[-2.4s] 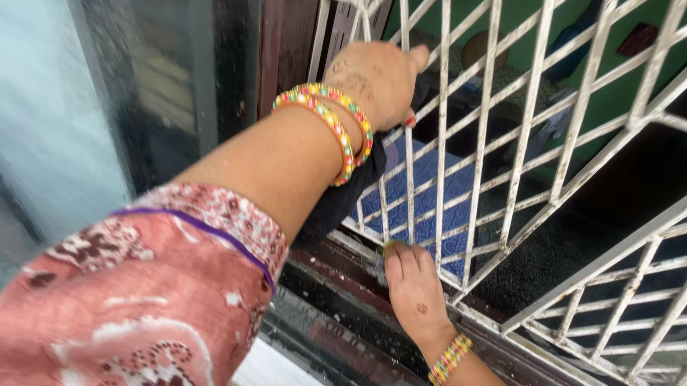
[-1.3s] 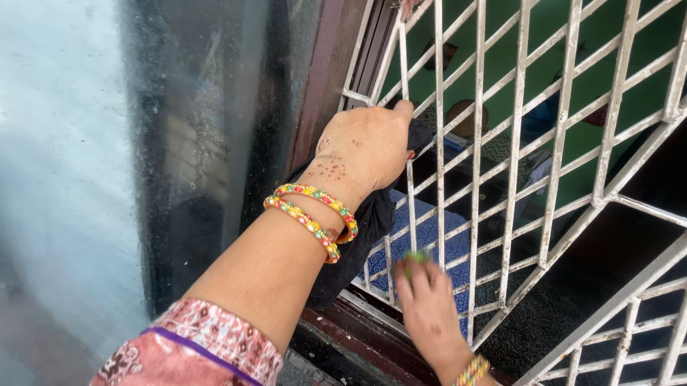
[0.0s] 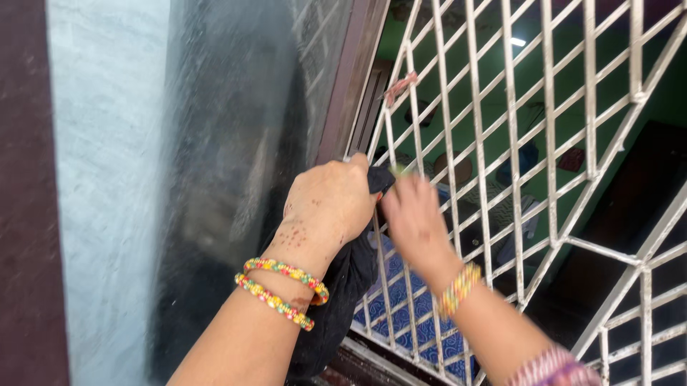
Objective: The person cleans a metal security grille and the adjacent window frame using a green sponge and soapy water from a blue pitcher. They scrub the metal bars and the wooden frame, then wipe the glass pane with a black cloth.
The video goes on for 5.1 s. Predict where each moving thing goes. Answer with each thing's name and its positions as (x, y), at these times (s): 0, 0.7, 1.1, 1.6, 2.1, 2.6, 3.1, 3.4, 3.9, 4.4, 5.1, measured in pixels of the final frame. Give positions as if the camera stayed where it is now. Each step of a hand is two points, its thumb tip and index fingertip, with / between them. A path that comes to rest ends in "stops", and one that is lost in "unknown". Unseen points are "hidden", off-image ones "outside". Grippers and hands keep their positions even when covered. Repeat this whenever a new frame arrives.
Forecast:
black cloth: (346, 270) (351, 269) (360, 265) (367, 265) (395, 270) (402, 263) (401, 268) (399, 267) (394, 273) (401, 270) (400, 269)
green sponge with steel wool: (400, 174) (411, 251) (440, 157) (471, 240) (486, 193) (516, 232) (532, 262) (615, 156) (578, 226) (540, 244) (493, 354)
left hand: (379, 195)/(355, 181) (381, 190)/(358, 176) (398, 193)/(375, 178) (407, 196)/(384, 178) (434, 198)/(414, 167) (455, 208)/(420, 186) (454, 207)/(422, 182) (451, 210)/(418, 186) (445, 212)/(414, 187) (453, 208)/(420, 183) (457, 208)/(423, 181)
right hand: (394, 210)/(389, 194) (411, 278)/(398, 258) (430, 177)/(428, 166) (463, 257)/(459, 247) (472, 219)/(473, 209) (515, 253)/(508, 242) (517, 281)/(516, 270) (601, 184)/(607, 172) (558, 250)/(557, 231) (519, 268)/(522, 254) (479, 376)/(480, 357)

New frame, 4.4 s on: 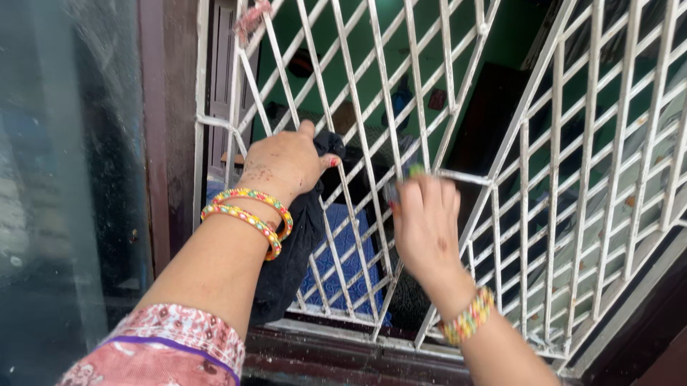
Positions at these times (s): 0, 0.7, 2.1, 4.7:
green sponge with steel wool: (412, 177) (393, 280) (380, 297) outside
left hand: (338, 159)/(302, 139) (341, 158)/(305, 137) (339, 158)/(301, 155) unknown
right hand: (400, 202)/(401, 188) (385, 301)/(383, 286) (374, 316)/(367, 303) outside

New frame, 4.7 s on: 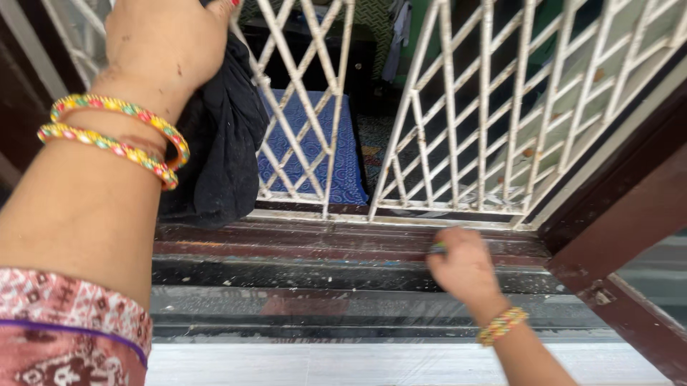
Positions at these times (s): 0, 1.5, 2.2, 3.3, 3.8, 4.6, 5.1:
black cloth: hidden (285, 145) (321, 151) (320, 157) (317, 158) (305, 147) (287, 151)
green sponge with steel wool: (439, 247) (450, 205) (472, 206) (442, 198) (350, 240) (382, 238) (454, 250)
right hand: (434, 255)/(437, 239) (442, 231)/(450, 198) (468, 208)/(474, 195) (435, 220)/(444, 193) (363, 262)/(350, 239) (388, 262)/(384, 238) (451, 262)/(454, 239)

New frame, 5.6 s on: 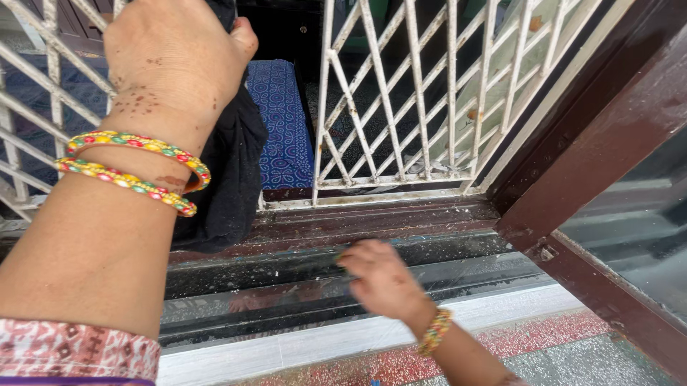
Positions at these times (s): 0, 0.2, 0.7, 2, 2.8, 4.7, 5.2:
green sponge with steel wool: (341, 261) (422, 255) (341, 237) hidden hidden hidden hidden
left hand: (246, 26)/(191, 27) (256, 27)/(201, 24) (247, 47)/outside unknown
right hand: (357, 280)/(343, 263) (429, 271)/(417, 251) (358, 257)/(342, 233) unknown

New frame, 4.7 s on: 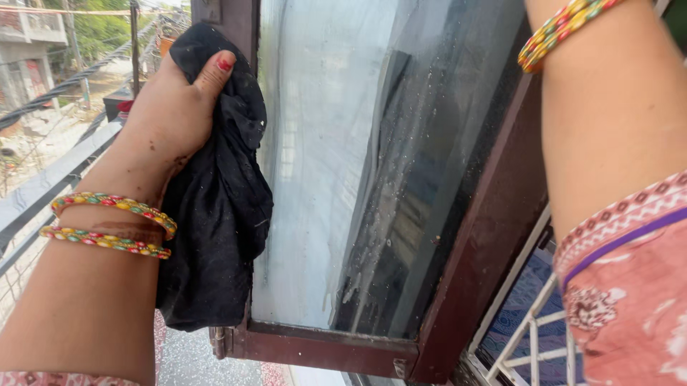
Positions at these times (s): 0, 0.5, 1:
black cloth: (220, 193) (233, 194) (242, 198)
green sponge with steel wool: hidden (461, 165) (410, 309)
left hand: (226, 57)/(196, 49) (224, 60)/(201, 59) (224, 60)/(212, 61)

